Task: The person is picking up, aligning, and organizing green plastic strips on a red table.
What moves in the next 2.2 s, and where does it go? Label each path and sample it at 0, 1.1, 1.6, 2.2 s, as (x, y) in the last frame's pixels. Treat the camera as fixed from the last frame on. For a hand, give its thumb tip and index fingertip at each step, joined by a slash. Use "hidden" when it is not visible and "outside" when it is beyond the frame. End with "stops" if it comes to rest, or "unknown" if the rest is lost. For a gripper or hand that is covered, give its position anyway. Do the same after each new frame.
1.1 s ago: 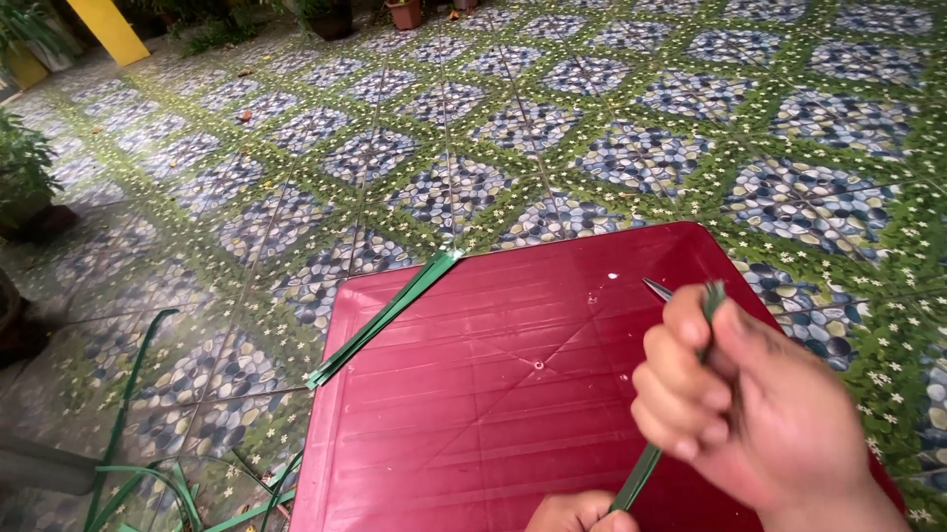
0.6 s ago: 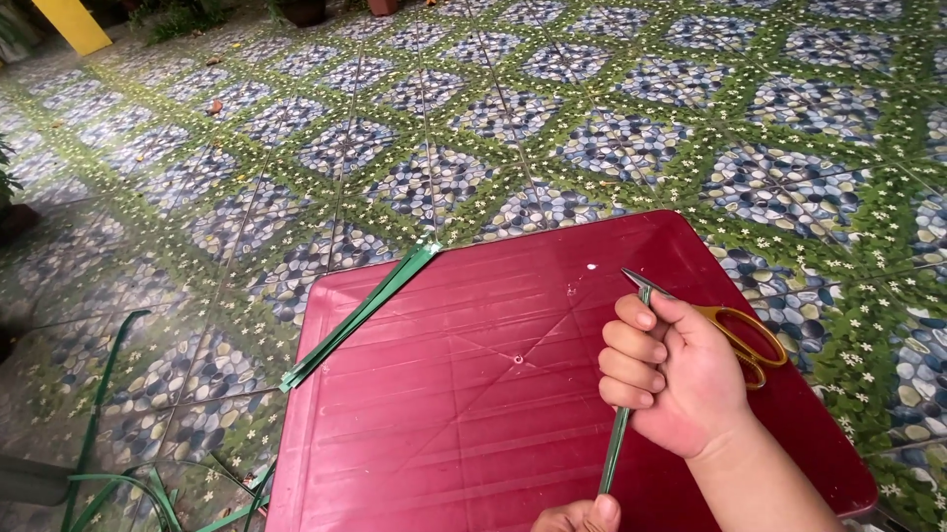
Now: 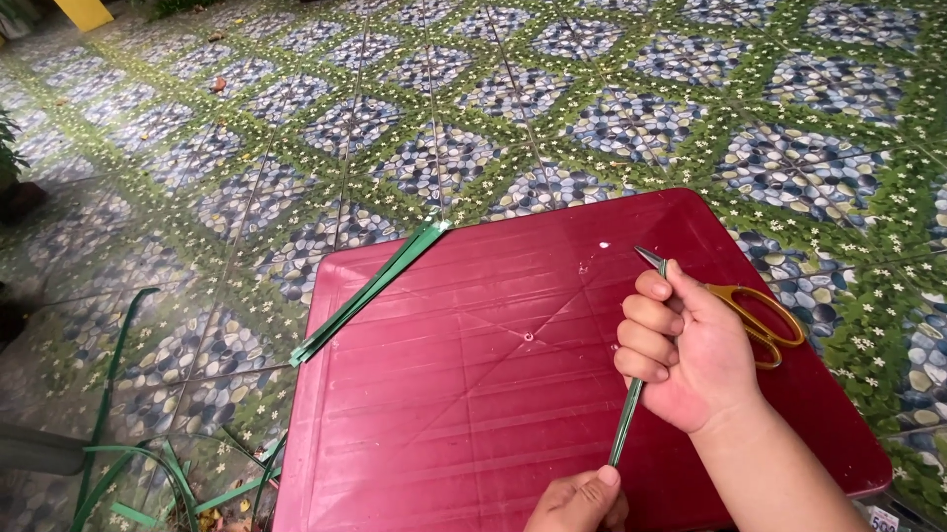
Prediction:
bundle of green plastic strips: (632, 402) (486, 373) (426, 347) (454, 340)
left hand: (615, 466)/(605, 522) (479, 387)/(473, 442) (426, 365)/(423, 421) (448, 377)/(441, 428)
right hand: (668, 262)/(664, 296) (665, 283)/(621, 273) (600, 324)/(570, 315) (583, 332)/(552, 325)

